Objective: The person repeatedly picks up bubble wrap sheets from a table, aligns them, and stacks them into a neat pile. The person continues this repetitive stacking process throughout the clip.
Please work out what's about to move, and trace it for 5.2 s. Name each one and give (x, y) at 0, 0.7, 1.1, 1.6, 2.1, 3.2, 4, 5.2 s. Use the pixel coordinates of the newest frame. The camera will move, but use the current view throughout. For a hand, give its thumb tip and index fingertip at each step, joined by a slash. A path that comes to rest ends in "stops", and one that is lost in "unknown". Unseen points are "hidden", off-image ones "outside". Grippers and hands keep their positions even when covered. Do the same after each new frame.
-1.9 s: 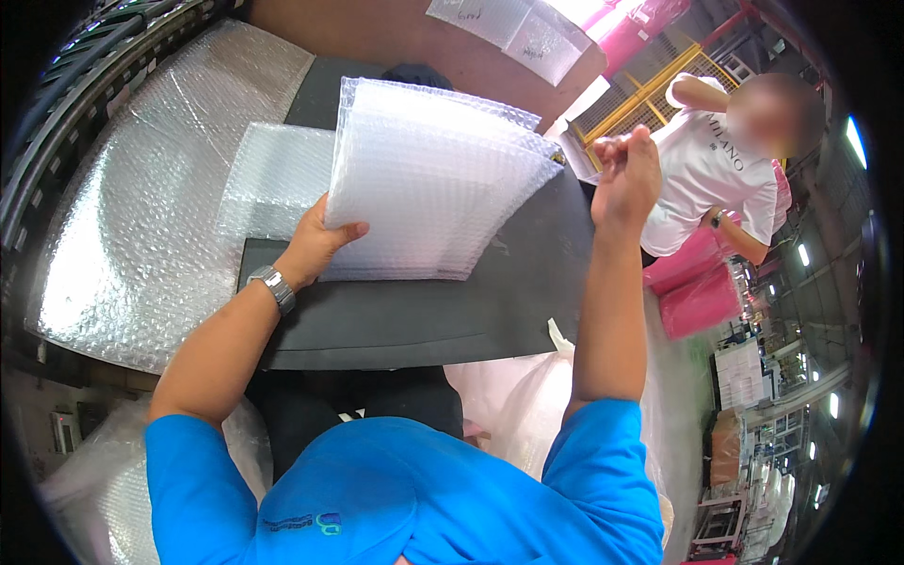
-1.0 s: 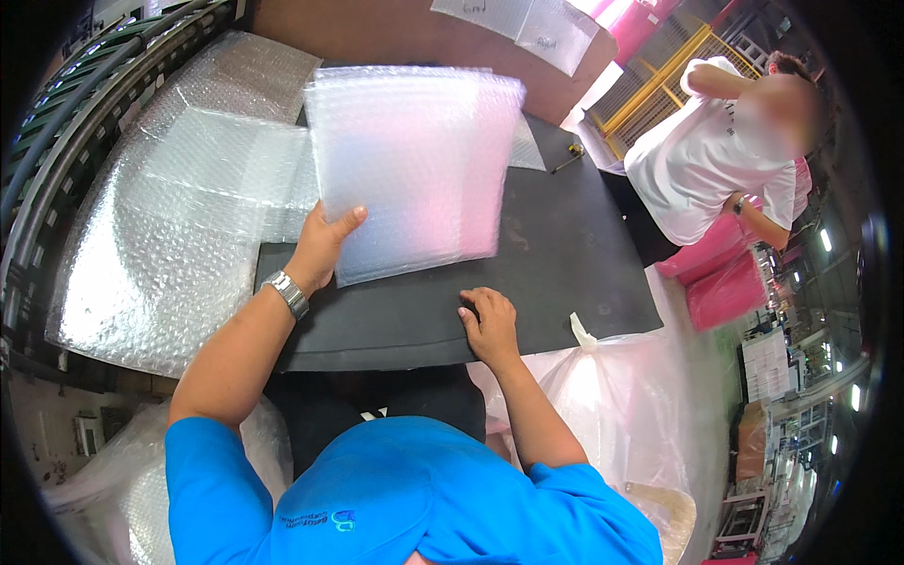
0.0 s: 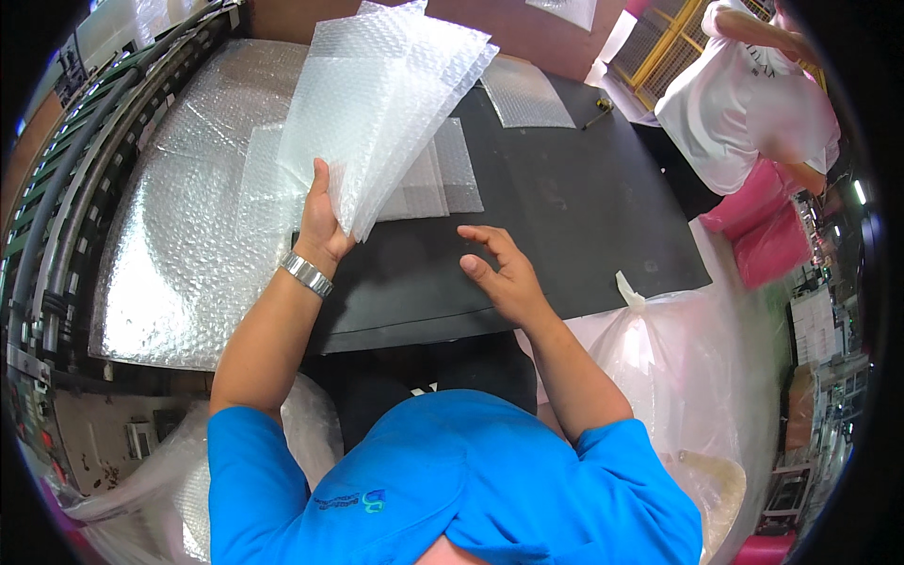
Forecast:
stack of bubble wrap sheets: (379, 110) (733, 315) (643, 430) hidden hidden hidden hidden hidden
stack of bubble wrap sheets: (407, 181) (407, 181) (407, 181) (368, 166) (411, 189) (440, 230) (451, 160) (479, 171)
left hand: (316, 158)/(362, 159) (378, 191)/(375, 174) (341, 180)/(337, 166) (318, 186)/(296, 163) (397, 216)/(395, 190) (384, 185)/(379, 174) (382, 187)/(366, 156) (433, 216)/(408, 178)
right hand: (463, 262)/(465, 230) (747, 366)/(742, 355) (676, 465)/(681, 482) (520, 178)/(527, 179) (485, 185)/(478, 178) (506, 219)/(516, 196) (511, 201)/(527, 160) (409, 48)/(428, 58)

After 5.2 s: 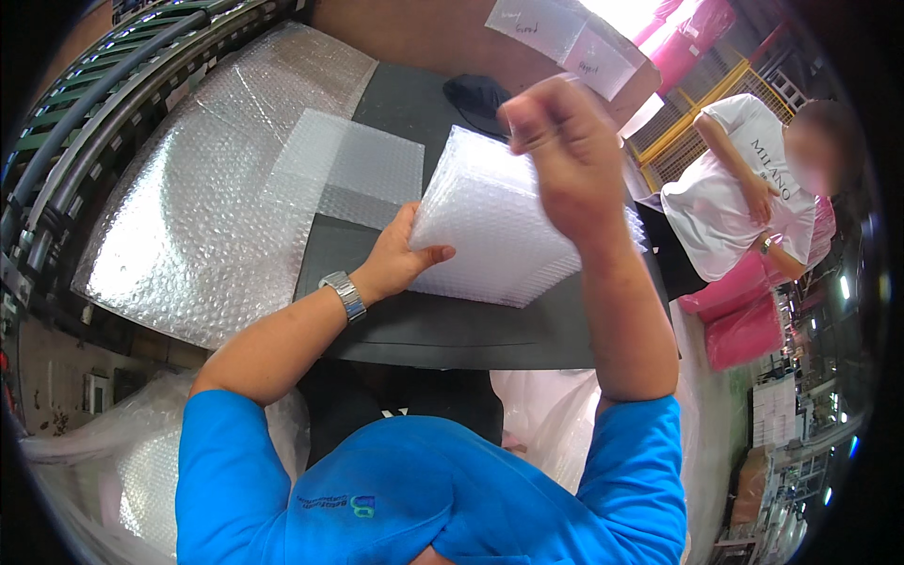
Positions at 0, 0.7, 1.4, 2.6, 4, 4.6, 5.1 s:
stack of bubble wrap sheets: (501, 219) (516, 222) (515, 213) (519, 218) (412, 139) (455, 161) (721, 292)
left hand: (453, 251)/(435, 209) (450, 254)/(435, 212) (449, 250)/(438, 209) (445, 249)/(435, 212) (350, 164)/(376, 167) (382, 182)/(403, 189) (417, 253)/(427, 249)
right hand: (510, 104)/(516, 116) (529, 161)/(527, 157) (567, 90)/(563, 114) (616, 149)/(615, 157) (589, 247)/(585, 247) (530, 286)/(515, 264) (689, 366)/(690, 348)

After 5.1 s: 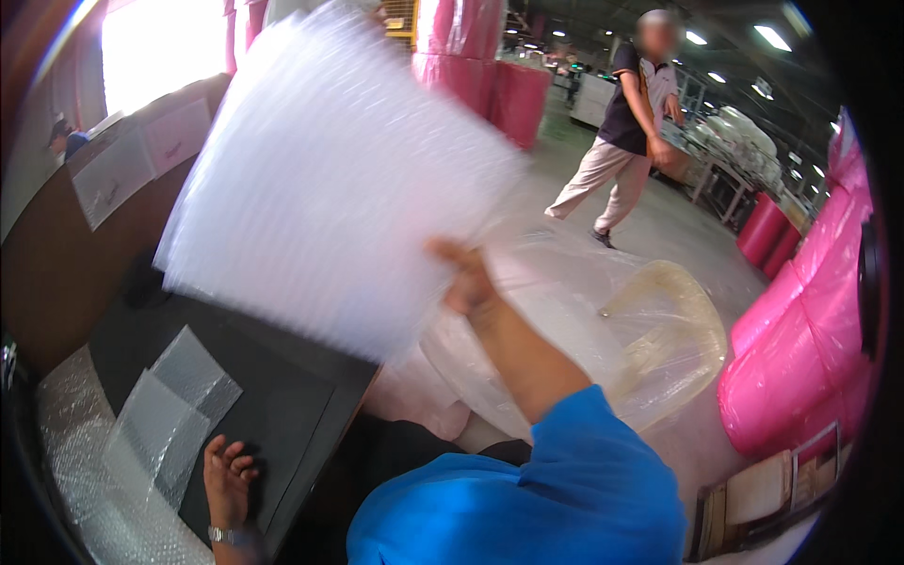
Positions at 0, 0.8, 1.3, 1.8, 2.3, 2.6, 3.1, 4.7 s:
stack of bubble wrap sheets: (339, 191) (565, 311) (561, 335) stops
large clear plastic bag: (565, 325) (565, 325) (568, 335) (575, 339) (557, 344) (557, 343) (549, 343) (549, 344)
right hand: (431, 247)/(420, 229) (533, 353)/(558, 344) (489, 397)/(499, 381) (423, 424)/(418, 420) (416, 440)/(411, 440) (418, 440)/(413, 438) (417, 433)/(408, 425) (415, 427)/(407, 417)

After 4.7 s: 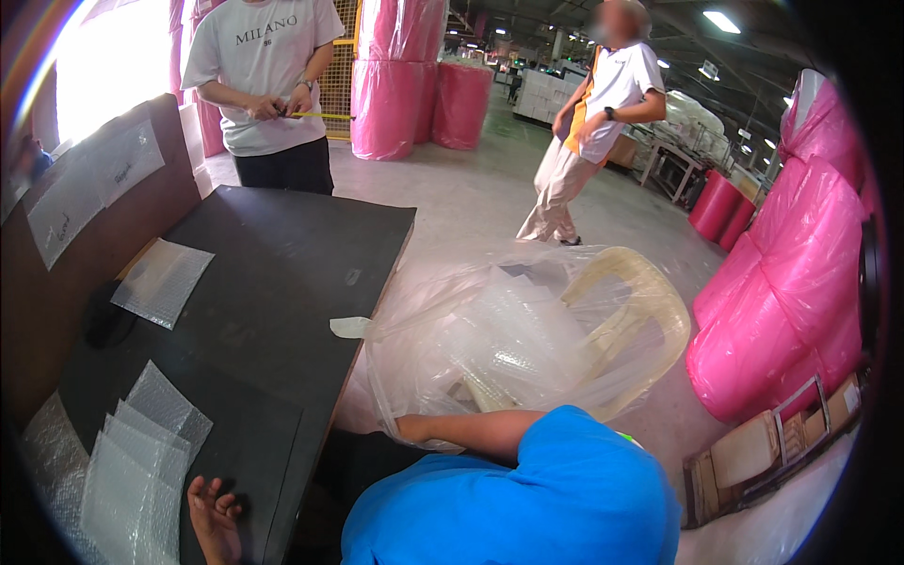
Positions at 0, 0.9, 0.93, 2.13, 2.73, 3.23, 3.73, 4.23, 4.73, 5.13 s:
stack of bubble wrap sheets: (141, 463) (141, 463) (141, 463) (137, 462) (163, 434) (170, 422) (153, 449) (160, 423) (167, 422) (152, 430)
large clear plastic bag: (508, 342) (477, 358) (461, 368) (375, 405) stops
left hand: (193, 497)/(198, 477) (207, 501)/(204, 479) (209, 494)/(207, 473) (175, 496)/(150, 488) (144, 521)/(136, 467) (175, 485)/(143, 466) (211, 484)/(134, 471) (186, 475)/(150, 464) (186, 477)/(161, 471) (170, 482)/(145, 472)
right hand: (387, 438)/(379, 429) (422, 388)/(424, 387) (418, 378)/(421, 376) (149, 408)/(161, 391) (212, 392)/(203, 342) (233, 403)/(218, 360) (175, 399)/(121, 362) (115, 359)/(83, 298) (201, 274)/(195, 245) (230, 314)/(221, 297)

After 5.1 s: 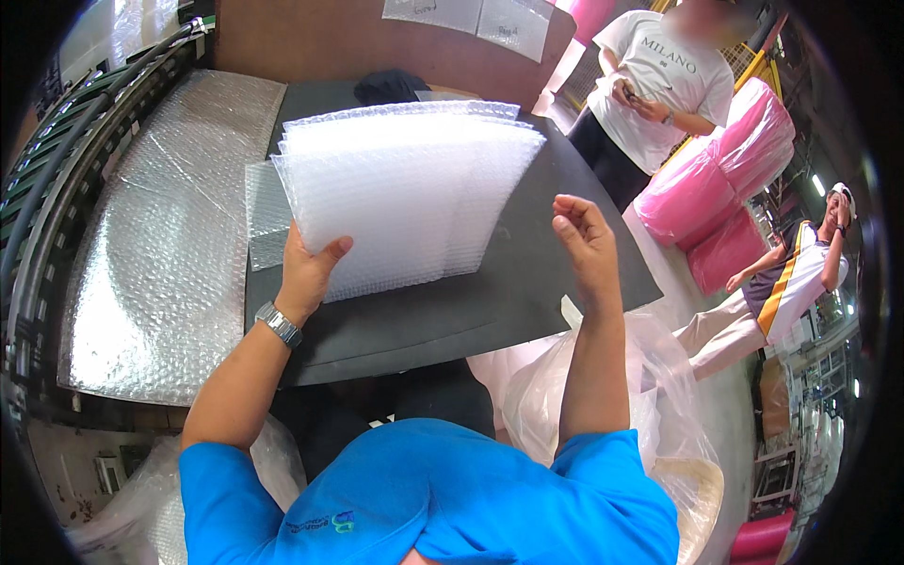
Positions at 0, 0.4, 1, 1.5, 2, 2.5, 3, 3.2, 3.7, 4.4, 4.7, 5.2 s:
stack of bubble wrap sheets: (403, 198) (401, 195) (422, 248) (428, 248) (431, 227) (424, 211) (423, 211) (426, 216) (437, 241) (428, 221) stops
left hand: (351, 238)/(331, 206) (337, 243)/(310, 212) (353, 265)/(333, 230) (355, 268)/(332, 229) (353, 261)/(333, 222) (347, 259)/(331, 228) (350, 262)/(329, 227) (347, 260)/(329, 226) (355, 269)/(344, 239) (352, 268)/(342, 234) (356, 268)/(344, 232) (356, 265)/(338, 227)
right hand: (557, 218)/(558, 200) (550, 213)/(549, 200) (545, 216)/(539, 209) (515, 221)/(510, 212) (517, 209)/(512, 197) (554, 209)/(552, 195) (539, 226)/(535, 216) (536, 226)/(537, 215) (520, 234)/(515, 226) (524, 215)/(515, 199) (536, 212)/(528, 201) (513, 212)/(505, 185)

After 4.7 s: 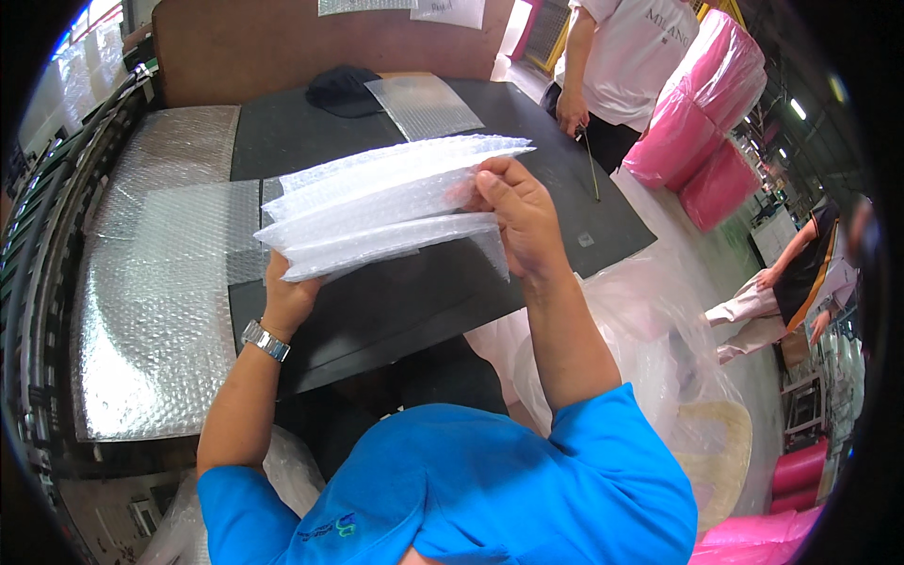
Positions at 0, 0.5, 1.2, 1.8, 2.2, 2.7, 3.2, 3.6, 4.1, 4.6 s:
stack of bubble wrap sheets: (384, 208) (381, 207) (363, 216) (349, 223) (321, 174) (369, 164) (391, 166) (492, 170) (646, 376) (678, 395)
single bubble wrap sheet: hidden hidden (87, 332) outside hidden hidden hidden hidden hidden hidden
left hand: (328, 268)/(310, 236) (327, 265)/(303, 232) (334, 246)/(312, 227) (334, 288)/(304, 282) (274, 213)/(292, 206) (315, 200)/(343, 201) (341, 207)/(376, 205) (400, 231)/(423, 231) (495, 419)/(548, 378) (493, 422)/(538, 391)
right hand: (485, 175)/(477, 165) (460, 180)/(447, 155) (196, 157)/(208, 58) (219, 526)/(158, 504) (488, 257)/(493, 230) (455, 304)/(457, 286) (465, 232)/(455, 199) (537, 225)/(532, 200) (661, 393)/(664, 391) (683, 426)/(678, 429)

